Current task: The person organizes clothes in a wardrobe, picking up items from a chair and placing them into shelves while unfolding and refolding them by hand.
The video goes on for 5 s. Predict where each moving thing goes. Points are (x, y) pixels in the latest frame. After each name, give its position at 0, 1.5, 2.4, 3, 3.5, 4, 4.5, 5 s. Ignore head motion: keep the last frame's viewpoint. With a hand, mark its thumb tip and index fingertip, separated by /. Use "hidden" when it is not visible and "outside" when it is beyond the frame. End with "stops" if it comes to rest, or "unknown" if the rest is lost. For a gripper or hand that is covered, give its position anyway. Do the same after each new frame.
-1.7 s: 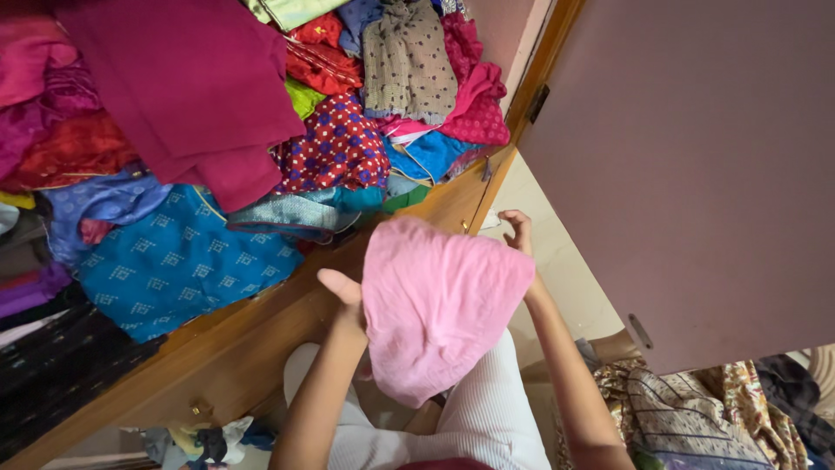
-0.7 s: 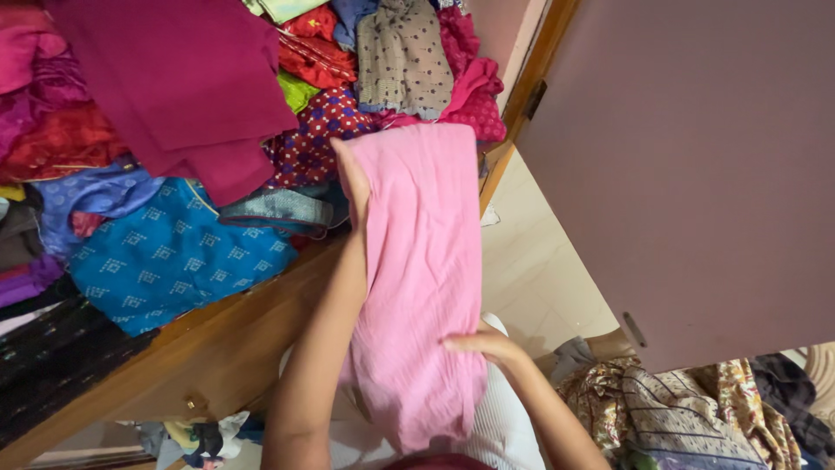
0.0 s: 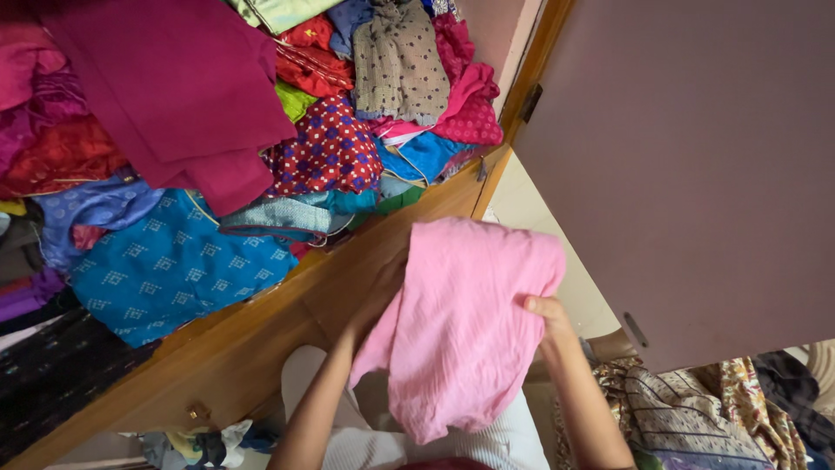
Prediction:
light pink garment: (463, 320) (411, 321) (345, 317) (160, 282) outside outside outside hidden
left hand: (390, 258)/(420, 261) (347, 274)/(389, 270) (275, 344)/(306, 329) outside unknown
right hand: (527, 304)/(505, 273) (412, 236)/(430, 199) (326, 241)/(321, 214) (153, 174)/(139, 154) outside outside outside outside

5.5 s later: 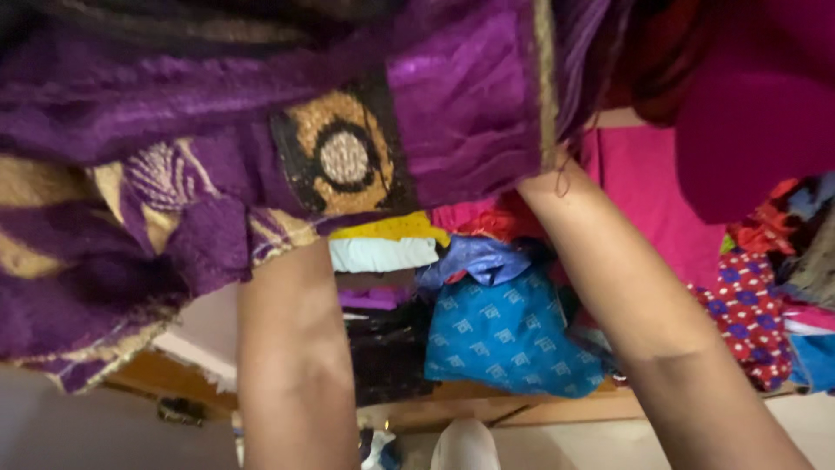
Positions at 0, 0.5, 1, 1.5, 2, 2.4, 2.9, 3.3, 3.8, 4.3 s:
light pink garment: hidden hidden hidden (408, 170) (413, 188) hidden hidden hidden hidden hidden
left hand: (424, 240)/(395, 187) (461, 259)/(437, 183) (439, 164)/(395, 88) (420, 155)/(379, 123) outside/(728, 457) outside outside outside outside outside
right hand: (480, 119)/(486, 85) (417, 135)/(417, 95) (394, 159)/(391, 115) (485, 352)/(501, 285) outside outside outside outside outside outside

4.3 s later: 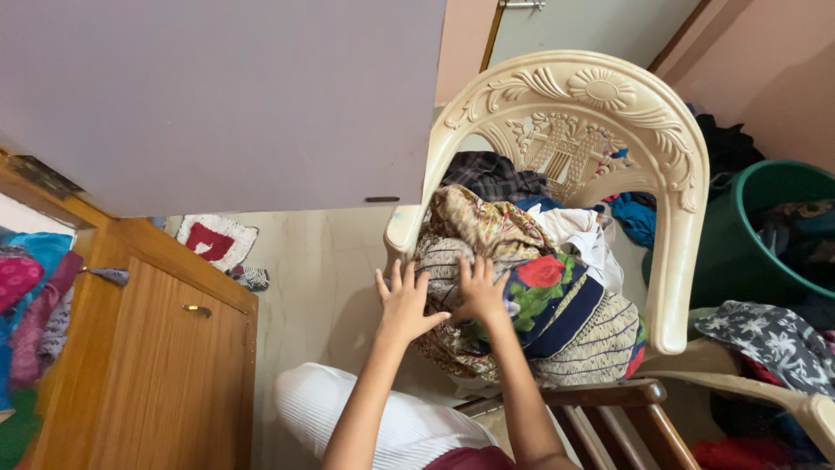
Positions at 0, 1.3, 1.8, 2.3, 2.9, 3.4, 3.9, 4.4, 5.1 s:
yellow paisley print tunic: (470, 242) (470, 242) (443, 285) (371, 306) (322, 330) (321, 279) (264, 340) (125, 426) (200, 464)
navy and beige floral saree: (541, 300) (328, 284) stops
left hand: (446, 316)/(425, 274) (410, 317)/(388, 289) (410, 341)/(377, 301) (372, 351)/(358, 329) (227, 425)/(232, 408) (196, 443)/(211, 418) (166, 465)/(170, 455) outside outside
right hand: (457, 321)/(459, 257) (402, 285)/(454, 265) (407, 270)/(427, 264) (314, 418)/(337, 345) (463, 257)/(440, 249) (460, 150)/(463, 135) (349, 262)/(353, 244) (29, 304)/(78, 270) (237, 457)/(204, 436)

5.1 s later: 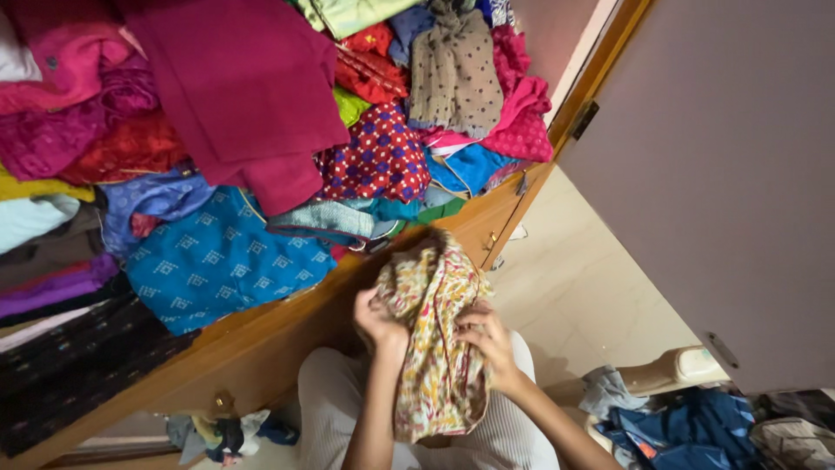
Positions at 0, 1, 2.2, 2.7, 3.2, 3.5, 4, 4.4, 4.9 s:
yellow paisley print tunic: (433, 333) (458, 293) (481, 309) (483, 287) (484, 295) (484, 293) (483, 306) (487, 294) (471, 277)
left hand: (367, 294)/(372, 293) (427, 255)/(445, 233) (468, 275)/(459, 254) (388, 282)/(383, 267) (448, 293)/(448, 296) (440, 283)/(442, 274) (418, 354)/(414, 354) (422, 305)/(446, 313) (215, 283)/(267, 237)
right hand: (460, 365)/(465, 331) (435, 326)/(436, 302) (618, 291)/(541, 241) (663, 251)/(588, 215) (630, 249)/(560, 223) (627, 251)/(555, 223) (638, 238)/(568, 219) (631, 232)/(561, 217) (555, 249)/(534, 180)

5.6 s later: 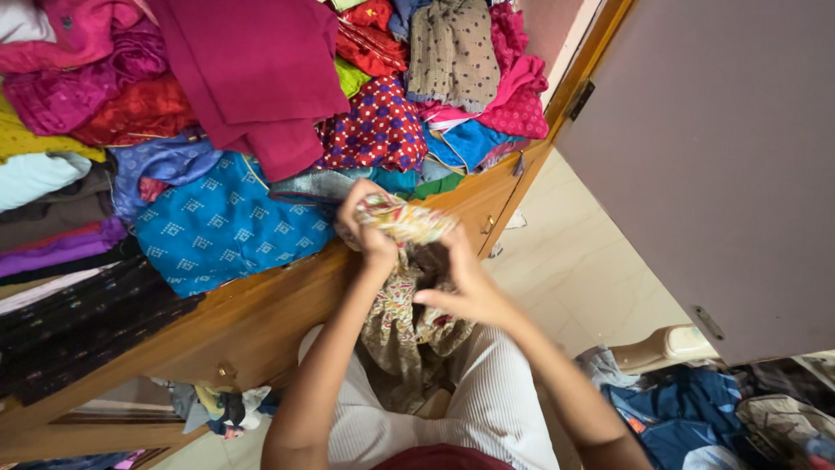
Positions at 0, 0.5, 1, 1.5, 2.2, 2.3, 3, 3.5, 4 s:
yellow paisley print tunic: (407, 281) (394, 277) (384, 290) (397, 285) (392, 304) (395, 304) (449, 323) (449, 328) (411, 320)
left hand: (381, 209)/(387, 207) (315, 203)/(336, 207) (330, 238)/(354, 233) (313, 226)/(330, 228) (339, 238)/(352, 240) (331, 235)/(344, 236) (470, 309)/(469, 277) (441, 356)/(483, 330) (308, 300)/(391, 264)
right hand: (416, 304)/(426, 234) (449, 291)/(469, 253) (420, 274)/(430, 275) (520, 238)/(512, 245) (446, 306)/(451, 299) (469, 287)/(474, 279) (500, 238)/(500, 259) (426, 204)/(450, 231) (451, 301)/(449, 266)

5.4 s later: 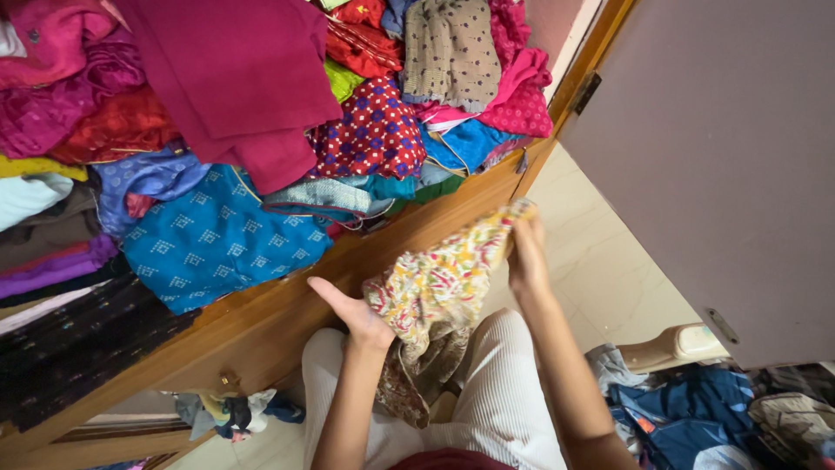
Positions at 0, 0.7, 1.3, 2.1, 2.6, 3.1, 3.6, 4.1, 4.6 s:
yellow paisley print tunic: (431, 300) (410, 304) (412, 307) (416, 307) (411, 307) (414, 305) (435, 303) (464, 311) (483, 301)
left hand: (314, 280)/(381, 241) (303, 281)/(344, 244) (306, 279)/(349, 242) (305, 278)/(348, 241) (302, 283)/(349, 245) (290, 289)/(346, 245) (352, 265)/(391, 244) (400, 272)/(458, 277) (406, 328)/(436, 266)
right hand: (515, 214)/(513, 209) (460, 283)/(473, 267) (459, 279)/(465, 276) (481, 310)/(482, 279) (469, 278)/(474, 261) (579, 201)/(546, 222) (527, 263)/(528, 266) (641, 198)/(630, 220) (609, 204)/(632, 208)

